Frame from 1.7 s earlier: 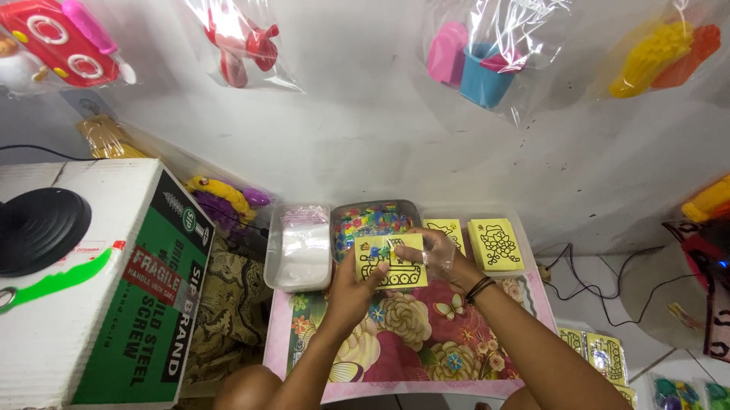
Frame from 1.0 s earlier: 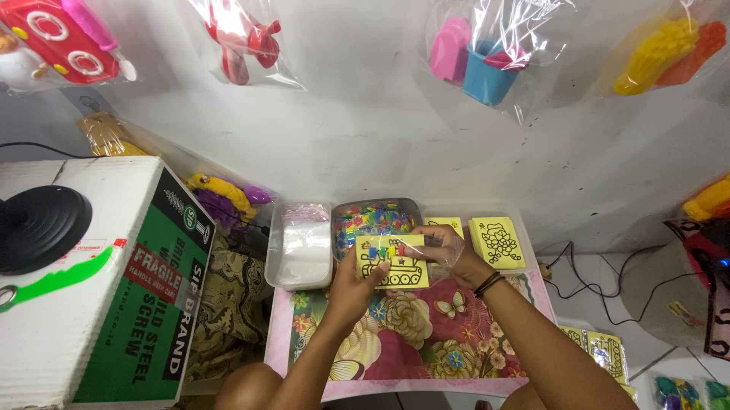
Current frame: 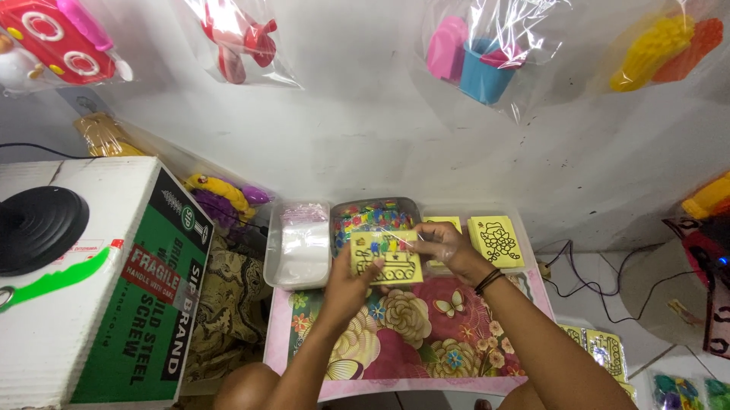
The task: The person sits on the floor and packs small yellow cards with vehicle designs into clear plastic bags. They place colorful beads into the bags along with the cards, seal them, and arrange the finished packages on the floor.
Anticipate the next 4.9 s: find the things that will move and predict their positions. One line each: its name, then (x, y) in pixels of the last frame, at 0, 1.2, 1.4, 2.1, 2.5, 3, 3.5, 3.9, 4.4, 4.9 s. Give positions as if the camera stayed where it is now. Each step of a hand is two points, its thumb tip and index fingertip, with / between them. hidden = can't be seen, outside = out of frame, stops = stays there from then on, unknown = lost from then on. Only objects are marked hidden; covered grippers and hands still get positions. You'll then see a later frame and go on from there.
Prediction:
yellow tank card in clear plastic bag: (387, 257) (359, 240) (357, 241) (360, 242) (359, 242) (360, 245) (362, 246) (364, 246) (369, 248) (382, 255)
small packet of colorful beads: (389, 245) hidden hidden hidden hidden (437, 225) (435, 220) (431, 231) (432, 230) (411, 243)
left hand: (376, 262)/(372, 245) (351, 247)/(344, 232) (351, 247)/(344, 232) (352, 247)/(346, 234) (353, 249)/(346, 235) (353, 252)/(347, 239) (356, 250)/(350, 240) (358, 252)/(354, 241) (364, 251)/(360, 242) (375, 260)/(371, 247)
right hand: (405, 243)/(408, 244) (400, 266)/(422, 257) (405, 270)/(425, 265) (415, 253)/(426, 251) (428, 242)/(422, 233) (450, 218)/(445, 222) (445, 227)/(450, 202) (444, 228)/(443, 202) (444, 227)/(442, 202) (420, 243)/(422, 212)

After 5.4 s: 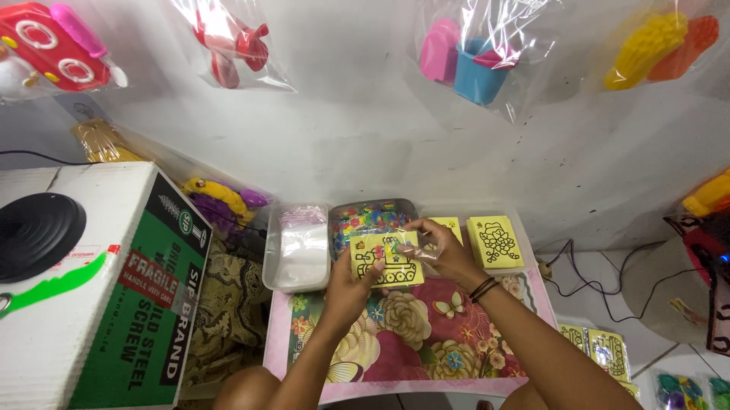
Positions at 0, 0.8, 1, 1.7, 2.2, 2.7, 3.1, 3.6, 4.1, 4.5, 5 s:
yellow tank card in clear plastic bag: (387, 260) (389, 263) (389, 261) (390, 263) (390, 264) (390, 265) (391, 265) (387, 261) (374, 250) (370, 249) (367, 252)
small packet of colorful beads: (390, 251) (390, 255) (388, 252) (382, 246) (381, 252) (380, 256) (381, 256) (375, 252) (361, 246) stops
left hand: (379, 262)/(375, 248) (382, 265)/(379, 251) (381, 265)/(379, 251) (378, 266)/(377, 250) (382, 268)/(378, 249) (382, 269)/(378, 250) (381, 269)/(381, 251) (380, 262)/(377, 252) (364, 256)/(358, 244) stops
right hand: (401, 249)/(403, 226) (414, 258)/(417, 248) (415, 254)/(417, 247) (405, 245)/(412, 252) (397, 255)/(409, 258) (402, 261)/(409, 257) (403, 265)/(409, 257) (408, 243)/(411, 240) (426, 222)/(427, 235) (429, 220)/(434, 189) (382, 269)/(382, 223)

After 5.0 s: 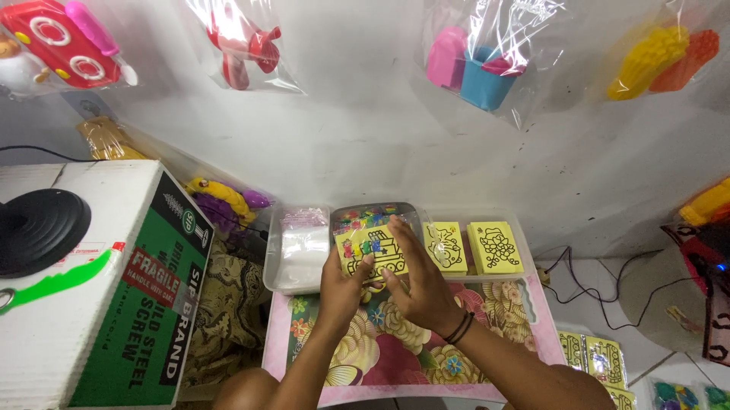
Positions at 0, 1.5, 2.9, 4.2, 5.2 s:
yellow tank card in clear plastic bag: (372, 253) (380, 253) (398, 281) (386, 270) (389, 273)
small packet of colorful beads: (363, 247) (369, 248) (389, 291) (378, 281) (384, 284)
left hand: (368, 258)/(362, 246) (375, 260)/(362, 243) (385, 261)/(378, 262) (367, 250)/(361, 254) (371, 251)/(370, 249)
right hand: (387, 269)/(388, 224) (408, 249)/(423, 206) (410, 266)/(412, 199) (403, 286)/(395, 220) (400, 287)/(391, 219)

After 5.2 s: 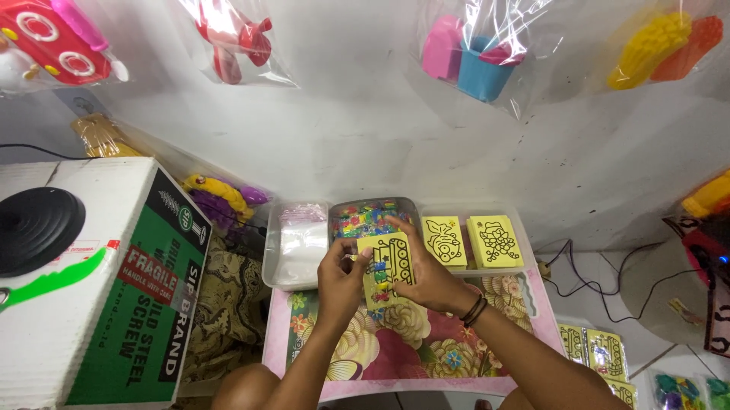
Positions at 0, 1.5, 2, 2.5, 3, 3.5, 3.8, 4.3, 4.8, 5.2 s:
yellow tank card in clear plastic bag: (386, 270) (391, 274) (391, 274) (392, 274) (391, 274) (390, 275) (394, 272) (402, 268) (396, 267) (396, 267)
left hand: (367, 248)/(367, 247) (374, 255)/(372, 251) (375, 253)/(372, 251) (374, 253)/(372, 250) (374, 254)/(374, 251) (373, 253)/(373, 249) (366, 249)/(369, 247) (367, 249)/(363, 236) (368, 253)/(362, 232) (371, 253)/(369, 236)
right hand: (398, 284)/(387, 216) (405, 269)/(386, 216) (409, 259)/(397, 217) (422, 242)/(414, 234) (419, 245)/(415, 238) (412, 245)/(410, 238) (416, 243)/(412, 240) (423, 235)/(420, 237) (418, 240)/(415, 227) (403, 264)/(404, 210)

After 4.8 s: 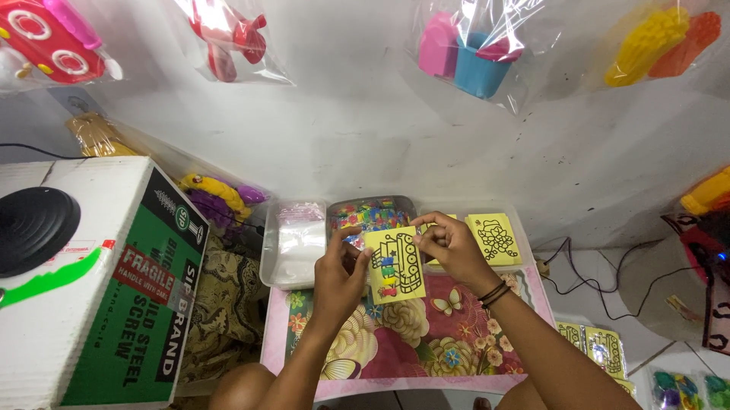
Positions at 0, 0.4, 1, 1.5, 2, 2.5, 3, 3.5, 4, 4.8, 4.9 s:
yellow tank card in clear plastic bag: (395, 265) (395, 265) (396, 265) (394, 263) (393, 263) (393, 264) (396, 264) (393, 252) stops
small packet of colorful beads: (388, 276) (389, 276) (389, 274) (388, 275) (385, 273) (385, 275) (390, 275) (385, 263) stops
left hand: (367, 252)/(360, 231) (369, 252)/(367, 235) (373, 255)/(370, 236) (370, 254)/(364, 236) (367, 252)/(361, 234) (366, 251)/(361, 233) (367, 246)/(366, 238) (369, 252)/(372, 257) stops
right hand: (417, 239)/(413, 226) (402, 262)/(403, 208) (407, 264)/(398, 214) (416, 260)/(402, 209) (429, 253)/(412, 207) (417, 244)/(414, 241) (416, 239)/(415, 243) (422, 230)/(416, 246) (421, 237)/(418, 248) (419, 228)/(423, 220) (416, 234)/(418, 219)

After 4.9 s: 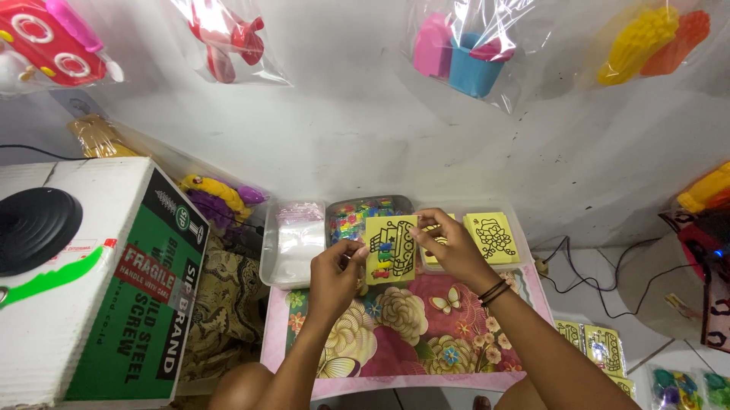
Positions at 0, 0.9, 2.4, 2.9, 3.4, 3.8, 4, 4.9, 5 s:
yellow tank card in clear plastic bag: (390, 249) (425, 265) (466, 229) (433, 227) (492, 258) (597, 318) (626, 328) (591, 364) (583, 363)
small packet of colorful beads: (384, 260) (423, 282) (463, 238) (430, 239) (484, 269) (590, 327) (615, 334) (583, 366) (575, 365)
left hand: (363, 250)/(368, 254) (389, 303)/(390, 285) (409, 276)/(409, 275) (404, 256)/(405, 255) (387, 259)/(390, 254) (402, 259)/(403, 250) (404, 250)/(402, 246) (379, 254)/(371, 247) (380, 256)/(373, 249)
right hand: (413, 232)/(416, 217) (441, 245)/(445, 249) (487, 205)/(493, 213) (455, 207)/(456, 212) (516, 248)/(514, 250) (621, 318)/(625, 320) (650, 332)/(655, 335) (612, 379)/(611, 375) (602, 376)/(604, 371)

